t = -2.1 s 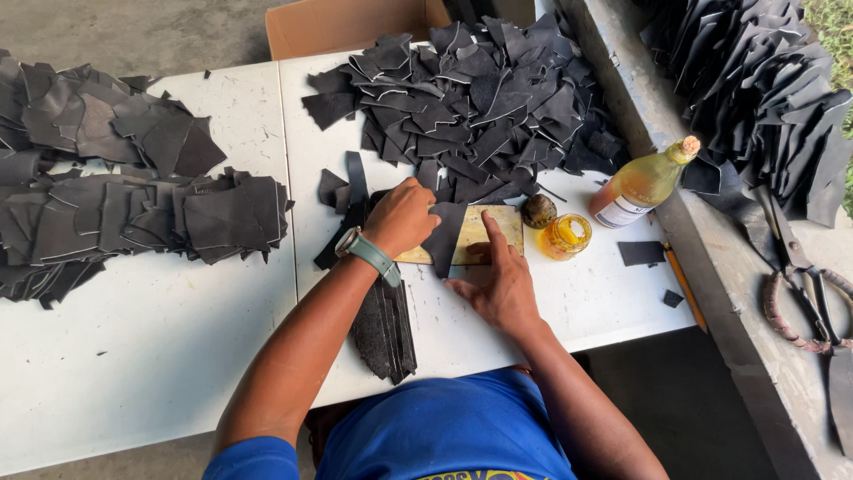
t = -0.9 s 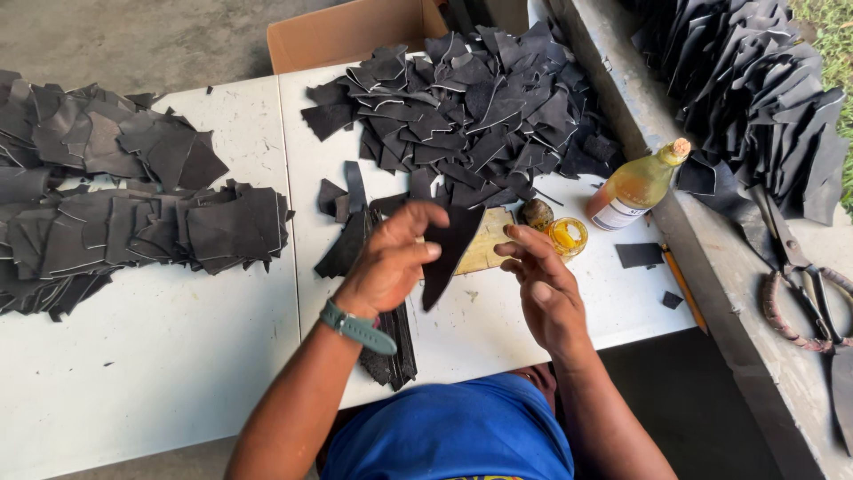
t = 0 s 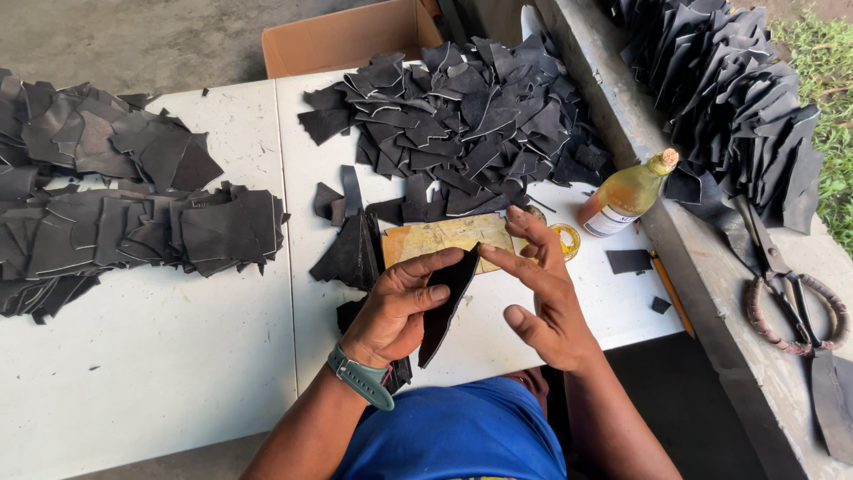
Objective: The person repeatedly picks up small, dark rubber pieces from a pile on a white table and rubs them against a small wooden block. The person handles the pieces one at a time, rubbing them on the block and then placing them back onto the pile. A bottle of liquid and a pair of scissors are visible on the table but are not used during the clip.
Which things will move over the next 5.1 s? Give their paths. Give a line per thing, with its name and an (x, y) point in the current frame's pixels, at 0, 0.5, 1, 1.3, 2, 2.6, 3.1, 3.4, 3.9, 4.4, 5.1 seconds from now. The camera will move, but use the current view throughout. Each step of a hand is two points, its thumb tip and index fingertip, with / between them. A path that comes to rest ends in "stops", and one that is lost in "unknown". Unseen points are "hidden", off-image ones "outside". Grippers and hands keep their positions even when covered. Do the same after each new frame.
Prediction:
tapered black rubber piece: (448, 301) (445, 294) (445, 285) (436, 275) (436, 248) (424, 243) (426, 249) (435, 275) (446, 292) (451, 314) (334, 258)
left hand: (445, 291)/(456, 255) (443, 285)/(453, 249) (439, 295)/(449, 248) (428, 296)/(433, 260) (457, 296)/(453, 262) (450, 292)/(439, 240) (442, 301)/(434, 235) (434, 302)/(436, 259) (439, 321)/(448, 260) (436, 342)/(456, 275) (319, 257)/(313, 248)
right hand: (508, 315)/(487, 254) (483, 347)/(469, 292) (473, 369)/(460, 321) (568, 271)/(569, 244) (541, 342)/(476, 269) (503, 356)/(464, 276) (478, 367)/(472, 306) (475, 397)/(463, 339) (473, 347)/(468, 288) (504, 300)/(497, 239) (544, 329)/(548, 269)

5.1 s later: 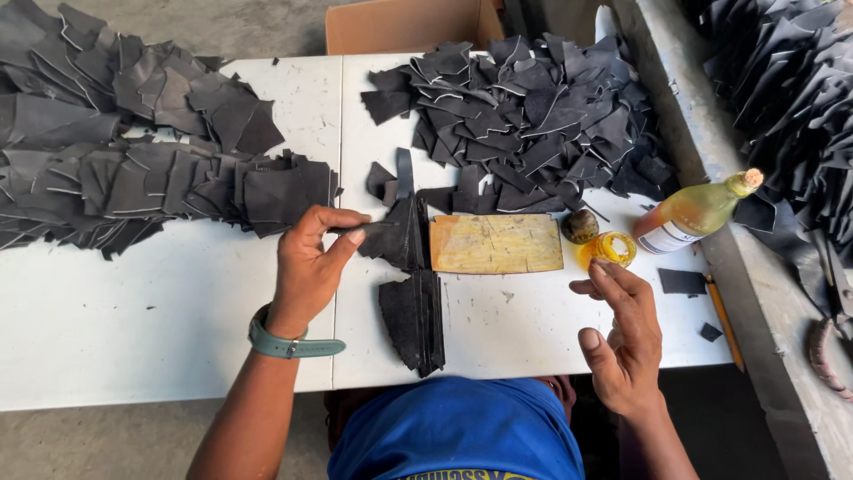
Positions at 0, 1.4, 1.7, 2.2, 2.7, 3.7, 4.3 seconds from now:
small black rubber piece: (381, 183) (420, 182) (467, 234) hidden hidden hidden hidden
narrow dark rubber strip: (405, 175) (405, 175) (405, 175) (404, 165) (404, 159) (519, 245) (483, 233)
left hand: (359, 234)/(355, 224) (390, 175)/(390, 165) (454, 215)/(455, 212) (457, 143)/(456, 126) (401, 163)/(395, 156) (483, 257)/(475, 234) (478, 234)/(464, 221)
right hand: (585, 330)/(594, 269) (521, 278)/(550, 226) (488, 262)/(519, 210) (532, 293)/(577, 238) (489, 295)/(516, 231) (522, 242)/(546, 184) (495, 296)/(508, 226)

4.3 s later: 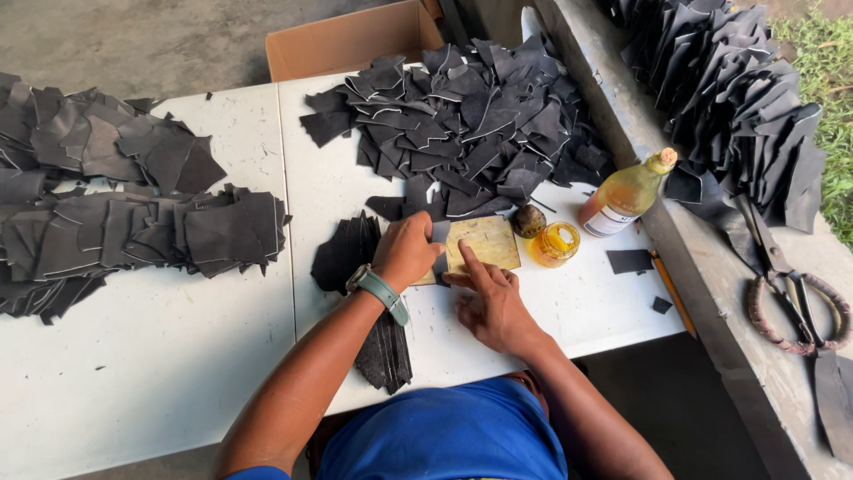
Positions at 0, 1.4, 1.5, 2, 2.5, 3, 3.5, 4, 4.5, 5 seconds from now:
narrow dark rubber strip: (440, 248) (436, 264) (440, 266) (462, 304) (461, 306) (455, 291) (452, 266) (445, 263) (450, 274) (454, 287)
left hand: (443, 248)/(428, 236) (441, 247)/(444, 234) (436, 255)/(442, 234) (457, 288)/(463, 260) (456, 291)/(465, 261) (448, 276)/(447, 259) (456, 292)/(452, 249) (450, 294)/(444, 234) (449, 308)/(451, 245) (450, 322)/(455, 255)
right hand: (464, 307)/(467, 237) (562, 273)/(564, 237) (565, 287)/(570, 251) (524, 340)/(510, 270) (507, 333)/(486, 283) (488, 370)/(477, 326) (503, 349)/(468, 276) (474, 349)/(470, 293) (494, 383)/(471, 345) (489, 361)/(476, 303)

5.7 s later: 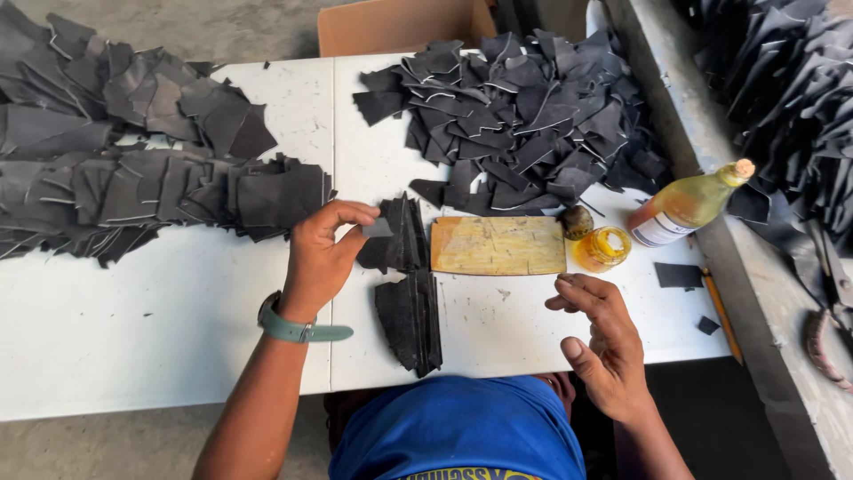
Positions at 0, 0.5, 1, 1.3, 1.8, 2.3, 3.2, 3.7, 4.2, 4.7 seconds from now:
long tapered black rubber strip: (461, 183) (461, 183) (471, 170) (514, 214) (509, 273) (509, 247) (502, 253) (516, 270) (498, 288) (515, 304)
left hand: (366, 231)/(370, 220) (350, 243)/(378, 241) (455, 197)/(471, 188) (473, 232)/(488, 234) (496, 293)/(496, 283) (482, 229)/(471, 194) (495, 231)/(487, 225) (498, 262)/(508, 242) (484, 278)/(490, 254) (501, 289)/(514, 258)
right hand: (563, 342)/(561, 285) (529, 344)/(532, 295) (530, 334)/(538, 289) (544, 280)/(589, 228) (507, 287)/(553, 219) (536, 277)/(559, 238) (582, 270)/(606, 237) (590, 265)/(595, 245) (602, 293)/(609, 257) (560, 329)/(544, 258)

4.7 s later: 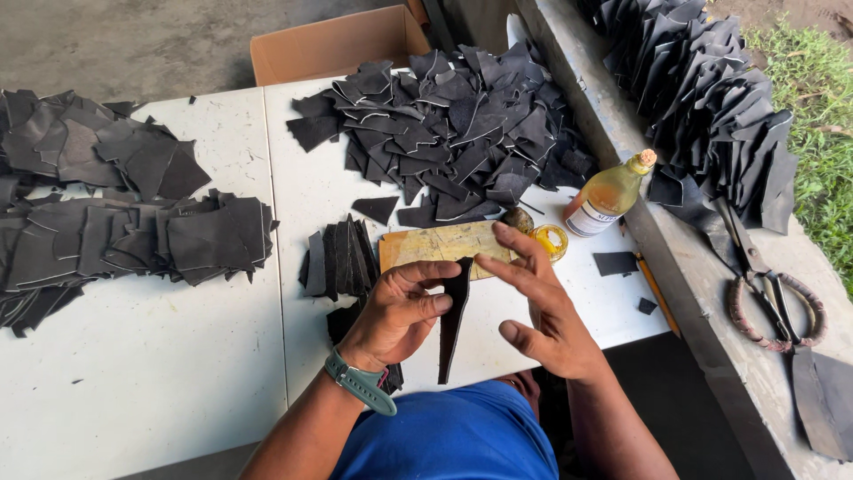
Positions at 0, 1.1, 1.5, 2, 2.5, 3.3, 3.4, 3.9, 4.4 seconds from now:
long tapered black rubber strip: (452, 317) (446, 291) (441, 285) (429, 270) (427, 276) (428, 289) stops
left hand: (446, 302)/(455, 270) (445, 302)/(449, 275) (443, 302)/(443, 262) (433, 290)/(428, 241) (424, 295)/(423, 243) (425, 309)/(425, 253) (428, 308)/(427, 251) (427, 313)/(428, 251) (428, 323)/(430, 238)
right hand: (502, 334)/(481, 266) (463, 322)/(489, 255) (521, 335)/(459, 272) (473, 351)/(453, 291) (465, 368)/(456, 314) (456, 365)/(445, 321) (457, 362)/(447, 320) (468, 392)/(453, 329) (462, 379)/(455, 315)

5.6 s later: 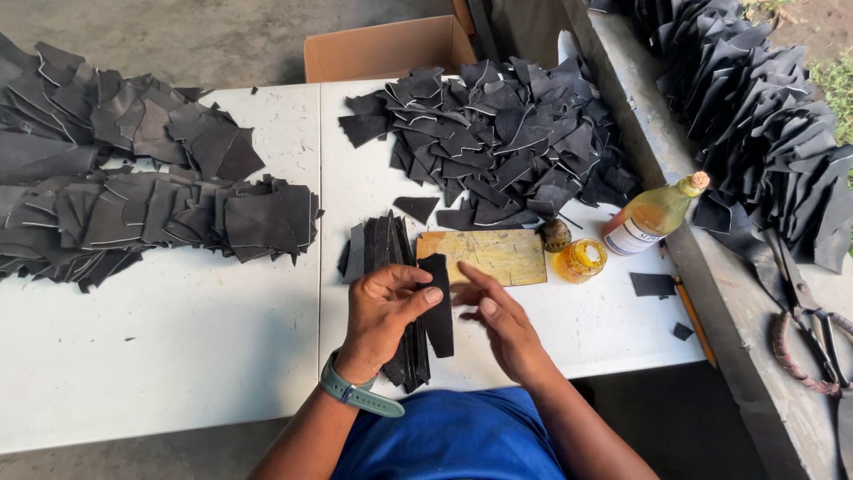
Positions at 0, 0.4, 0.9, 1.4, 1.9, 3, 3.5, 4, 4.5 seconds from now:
long tapered black rubber strip: (437, 304) (382, 277) (347, 227) (351, 251) (354, 237) stops
wide black rubber wedge: hidden hidden hidden hidden hidden hidden (484, 265) (501, 313) (497, 343)
heap of black rubber scraps: (500, 143) (500, 143) (500, 143) (500, 143) (500, 143) (524, 150) (518, 137) (535, 139) (535, 139)
left hand: (434, 294)/(429, 282) (386, 276)/(367, 234) (347, 245)/(341, 238) (323, 264)/(348, 263) (385, 183)/(375, 158) (485, 126)/(472, 103) (505, 143)/(507, 114) (435, 168)/(438, 154) (508, 332)/(504, 301)
right hand: (485, 300)/(460, 264) (496, 305)/(489, 260) (534, 303)/(526, 263) (512, 310)/(522, 265) (479, 194)/(507, 133) (489, 142)/(516, 66) (492, 263)/(537, 193) (516, 318)/(554, 252) (550, 322)/(588, 264)

